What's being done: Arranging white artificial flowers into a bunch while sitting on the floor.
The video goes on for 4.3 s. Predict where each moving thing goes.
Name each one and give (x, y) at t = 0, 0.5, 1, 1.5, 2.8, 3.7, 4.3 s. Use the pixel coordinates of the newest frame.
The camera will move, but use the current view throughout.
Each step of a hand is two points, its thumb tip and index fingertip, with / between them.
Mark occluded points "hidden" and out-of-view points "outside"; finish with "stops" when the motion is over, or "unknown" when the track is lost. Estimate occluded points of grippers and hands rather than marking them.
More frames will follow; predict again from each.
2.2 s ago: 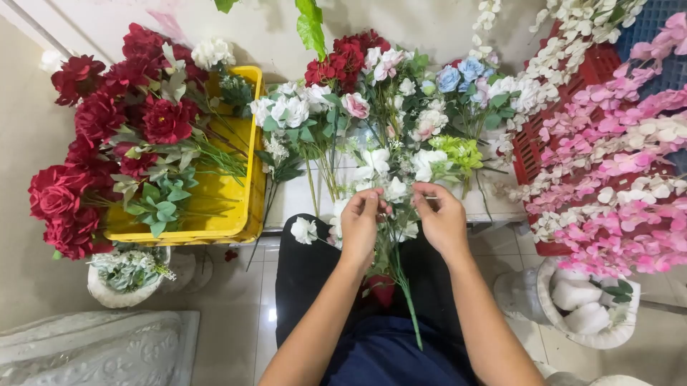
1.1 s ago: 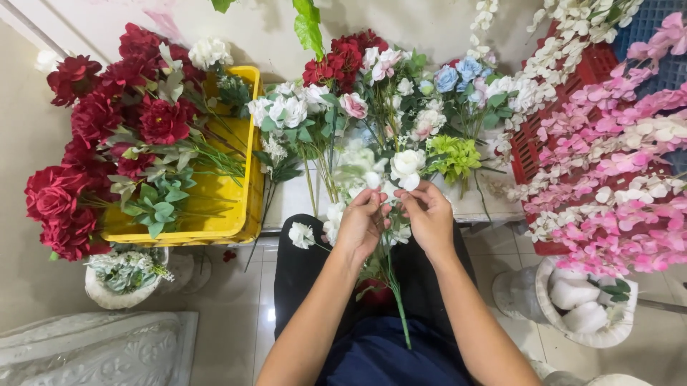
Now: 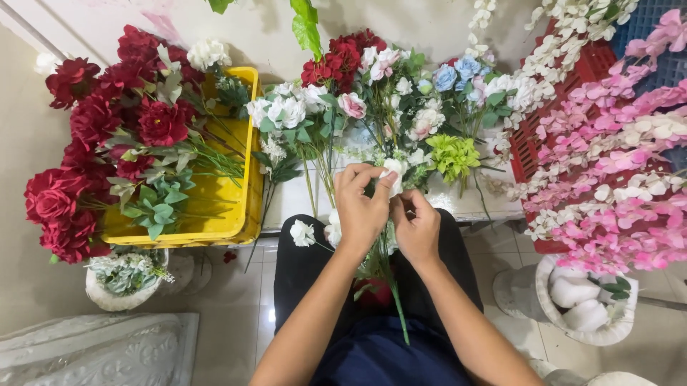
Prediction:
left hand: (394, 173)/(388, 175) (370, 176)/(367, 170) (370, 183)/(375, 180) (388, 205)/(394, 205) (385, 207)/(392, 205) (390, 170)/(387, 151) (388, 175)/(388, 171)
right hand: (394, 196)/(390, 202) (389, 229)/(389, 230) (384, 245)/(391, 241) (396, 197)/(402, 196) (413, 197)/(413, 194) (400, 205)/(391, 207) (407, 192)/(403, 197)

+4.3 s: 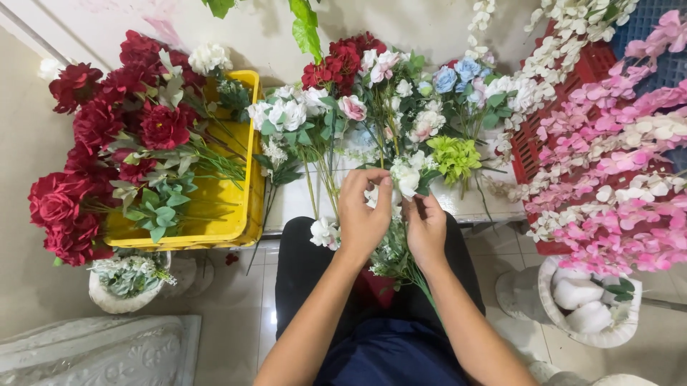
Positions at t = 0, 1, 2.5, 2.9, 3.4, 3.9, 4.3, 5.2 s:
white artificial flower bunch: (392, 227) (392, 225) (395, 222) (399, 220) (398, 217) (395, 219) (380, 215) (396, 213)
left hand: (387, 179)/(388, 175) (402, 185)/(398, 183) (405, 186)/(402, 185) (407, 180)/(403, 178) (409, 184)/(404, 184) (391, 183)/(391, 181) (359, 160)/(343, 152) (390, 198)/(399, 203)
right hand: (407, 195)/(403, 200) (404, 199)/(403, 203) (405, 207)/(401, 209) (412, 200)/(414, 195) (406, 199)/(403, 200) (407, 208)/(405, 216) (397, 220)/(401, 222) (405, 227)/(411, 230)

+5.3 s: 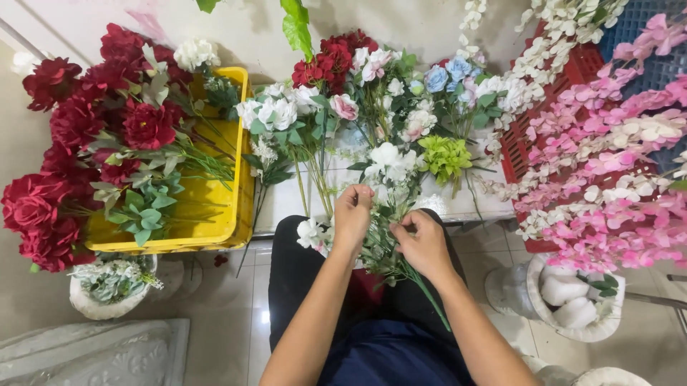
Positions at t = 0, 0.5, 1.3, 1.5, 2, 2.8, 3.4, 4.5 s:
white artificial flower bunch: (384, 212) (384, 211) (381, 209) (382, 218) (378, 222) (379, 210) (374, 196) (372, 182)
left hand: (366, 190)/(377, 195) (382, 204)/(386, 203) (371, 198)/(378, 201) (383, 212)/(392, 218) (390, 223)/(398, 226) (371, 203)/(379, 203) (371, 203)/(363, 194) (369, 190)/(373, 179)
right hand: (395, 227)/(400, 231) (392, 221)/(396, 227) (400, 234)/(390, 205) (394, 180)/(384, 188) (388, 185)/(383, 198) (380, 233)/(381, 218) (381, 205)/(381, 184) (382, 185)/(372, 177)

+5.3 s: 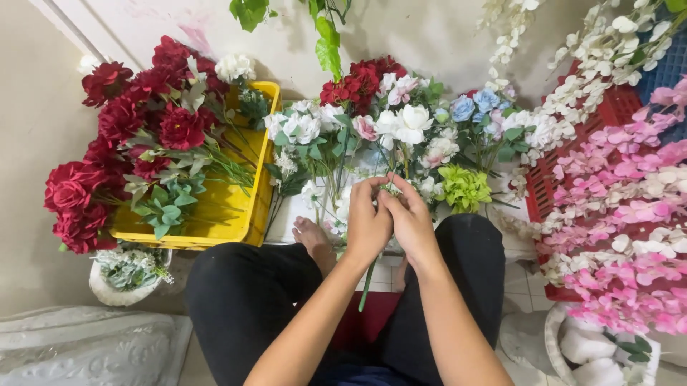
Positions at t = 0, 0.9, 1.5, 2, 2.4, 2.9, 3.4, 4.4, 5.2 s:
white artificial flower bunch: (386, 182) (422, 148) (415, 151) (417, 155) (409, 151) (412, 145) (403, 127) (407, 114) (398, 133)
left hand: (382, 191)/(387, 180) (422, 135)/(426, 133) (404, 149)/(406, 118) (419, 168)/(409, 161) (408, 154)/(408, 157) (408, 168)/(409, 165) (400, 147)/(404, 138) (393, 136)/(399, 129) (387, 138)/(392, 146)
right hand: (378, 194)/(385, 176) (432, 124)/(429, 121) (428, 127)/(426, 124) (433, 128)/(429, 128) (412, 140)/(408, 141) (427, 120)/(424, 122) (412, 139)/(396, 157) (392, 168)/(397, 157) (398, 158)/(398, 152)

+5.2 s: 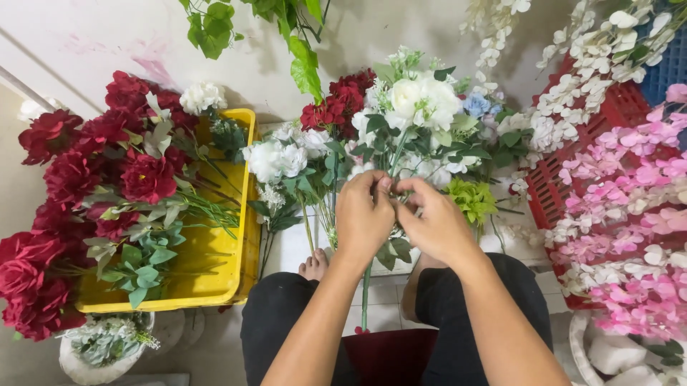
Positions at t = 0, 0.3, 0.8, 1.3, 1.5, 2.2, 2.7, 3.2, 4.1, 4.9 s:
white artificial flower bunch: (395, 172) (405, 179) (392, 174) (405, 173) (408, 176) (415, 171) (412, 174) (410, 177) (418, 180) (417, 181)
left hand: (383, 180)/(391, 187) (396, 192)/(402, 199) (373, 180)/(381, 184) (408, 193)/(403, 183) (404, 192)/(405, 200) (403, 187)/(409, 200) (407, 191)/(411, 203) (409, 200)/(409, 197) (413, 205)/(415, 215) (419, 207)/(418, 218)
right hand: (400, 201)/(397, 191) (411, 180)/(404, 167) (417, 171)/(411, 167) (423, 169)/(421, 160) (423, 174)/(425, 168) (423, 170)/(430, 165) (409, 176)/(414, 164) (430, 169)/(450, 157) (451, 155)/(442, 155) (455, 151)/(444, 155)

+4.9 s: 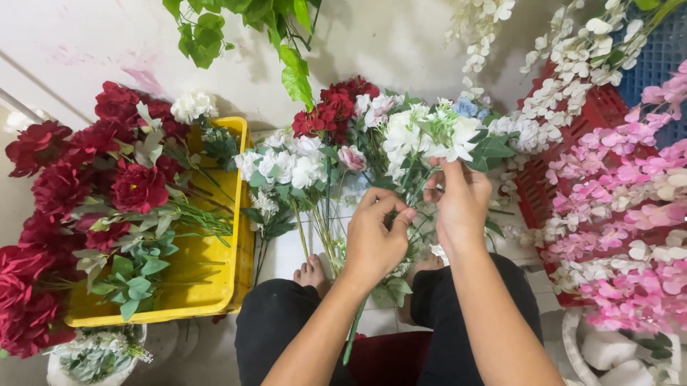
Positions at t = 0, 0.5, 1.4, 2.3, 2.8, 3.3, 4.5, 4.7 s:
white artificial flower bunch: (408, 184) (398, 180) (389, 181) (385, 181) (384, 185) (385, 184) (381, 177) (381, 177)
left hand: (410, 210)/(409, 221) (398, 204)/(399, 213) (388, 197)/(389, 206) (383, 188)/(383, 190) (390, 191)/(384, 183) (371, 190)/(370, 190) (369, 190)/(380, 190) (366, 186)/(374, 185)
right hand: (444, 155)/(433, 159) (433, 155)/(428, 158) (388, 185)/(384, 192) (407, 187)/(407, 194) (397, 202)/(399, 166) (423, 184)/(416, 158) (392, 182)/(388, 179) (395, 182)/(393, 183)

